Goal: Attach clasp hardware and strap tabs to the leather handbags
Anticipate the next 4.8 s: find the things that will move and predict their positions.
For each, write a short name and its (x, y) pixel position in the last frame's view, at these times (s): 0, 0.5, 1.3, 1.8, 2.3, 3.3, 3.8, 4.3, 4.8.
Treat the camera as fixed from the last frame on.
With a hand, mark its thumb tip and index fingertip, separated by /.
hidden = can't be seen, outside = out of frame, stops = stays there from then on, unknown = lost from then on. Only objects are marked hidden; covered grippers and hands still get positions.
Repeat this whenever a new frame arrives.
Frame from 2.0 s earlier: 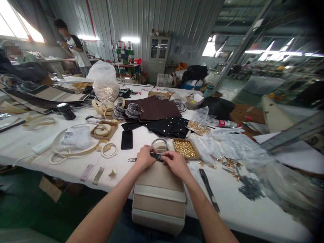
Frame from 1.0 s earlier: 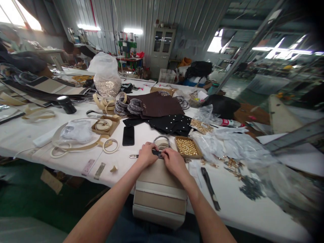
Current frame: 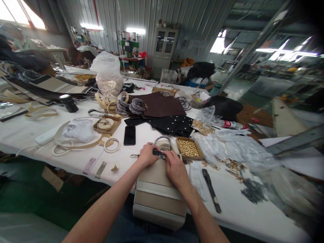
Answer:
dark flat metal tool: (212, 191) (212, 191) (212, 191) (212, 191) (212, 191) (212, 191) (213, 187) (211, 171) (168, 146)
right hand: (168, 158)/(162, 154) (168, 160)/(161, 160) (169, 162)/(162, 160) (169, 162)/(162, 161) (168, 161)/(163, 162) (168, 160)/(163, 162) (205, 173)/(209, 173) (213, 163)/(218, 157) (172, 136)/(172, 147)

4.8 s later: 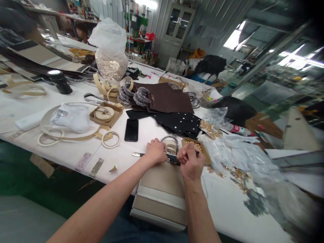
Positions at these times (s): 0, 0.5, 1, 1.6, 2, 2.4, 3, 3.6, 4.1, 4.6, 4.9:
dark flat metal tool: (186, 157) (177, 152) (176, 155) (175, 151) (183, 157) (177, 152) (178, 144) (172, 158) (179, 144) (171, 143) (171, 145)
right hand: (190, 142)/(186, 155) (177, 142)/(172, 150) (177, 143)/(175, 156) (172, 141)/(170, 152) (188, 145)/(182, 156) (182, 139)/(177, 150) (181, 127)/(178, 140) (180, 142)/(172, 152) (185, 124)/(181, 137) (171, 124)/(172, 134) (176, 131)/(171, 143)

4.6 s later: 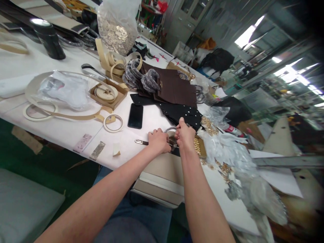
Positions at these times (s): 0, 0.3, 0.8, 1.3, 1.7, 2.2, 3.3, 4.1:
dark flat metal tool: (180, 135) (184, 138) (190, 148) (189, 149) (184, 147) (179, 139) (186, 141) hidden
right hand: (182, 115)/(180, 126) (190, 124)/(180, 135) (204, 134)/(190, 143) (200, 136)/(189, 140) (195, 133)/(186, 148) (189, 118)/(187, 132) (198, 124)/(191, 139) unknown

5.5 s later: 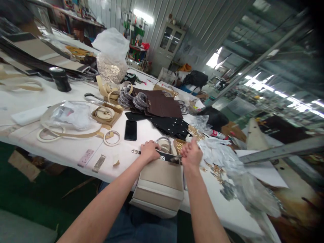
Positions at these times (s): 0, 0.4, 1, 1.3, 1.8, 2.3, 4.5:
beige handbag panel with black trim: (159, 183) (159, 183) (163, 183) (167, 185) (179, 182) hidden hidden
dark flat metal tool: (185, 155) (193, 166) (206, 183) stops
small silver backing plate: (162, 157) (162, 157) (164, 157) (167, 156) (187, 164) hidden hidden
left hand: (158, 155)/(160, 151) (159, 156)/(161, 151) (160, 156)/(162, 148) (163, 154)/(164, 143) (162, 170)/(163, 167) outside/(207, 203) unknown

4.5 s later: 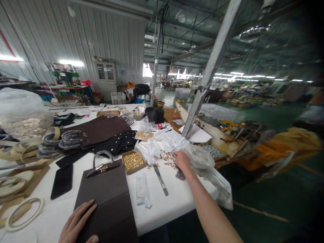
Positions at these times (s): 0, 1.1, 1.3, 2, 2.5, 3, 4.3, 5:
dark brown handbag panel with handles: hidden (106, 224) (102, 227) (81, 242) outside outside outside outside
small gold strap fitting: hidden (95, 202) (96, 204) (81, 194) (58, 187) (50, 195) (48, 206) (49, 208)
right hand: (176, 155)/(174, 155) (92, 206)/(94, 196) (92, 208)/(98, 198) (76, 199)/(84, 186) (54, 188)/(63, 180) (51, 194)/(51, 192) (54, 202)/(46, 213) (56, 203)/(43, 207)

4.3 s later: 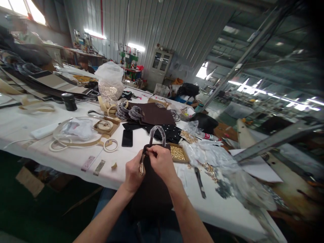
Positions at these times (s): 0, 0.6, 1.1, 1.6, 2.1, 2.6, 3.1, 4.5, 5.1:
dark brown handbag panel with handles: (152, 188) (161, 185) (147, 180) (158, 182) (158, 186) (151, 184) (150, 185) (156, 187) (156, 188)
small gold strap fitting: (147, 151) (138, 152) (132, 152) (140, 155) (139, 158) (133, 162) (133, 163) (140, 168) (141, 170)
small gold strap fitting: hidden hidden (210, 166) (204, 165) (195, 166) (162, 178) (156, 167) (167, 164) (166, 165)
left hand: (143, 159)/(145, 149) (147, 156)/(147, 150) (130, 152)/(131, 154) (144, 156)/(142, 152) (143, 161)/(142, 157) (138, 164)/(137, 159) (138, 165)/(138, 161) (146, 169)/(145, 167) (146, 171)/(147, 168)
right hand: (150, 151)/(146, 154) (154, 153)/(148, 150) (211, 169)/(206, 167) (207, 167)/(205, 168) (197, 170)/(198, 167) (162, 176)/(160, 167) (159, 169)/(158, 157) (169, 165)/(166, 164) (168, 167)/(163, 166)

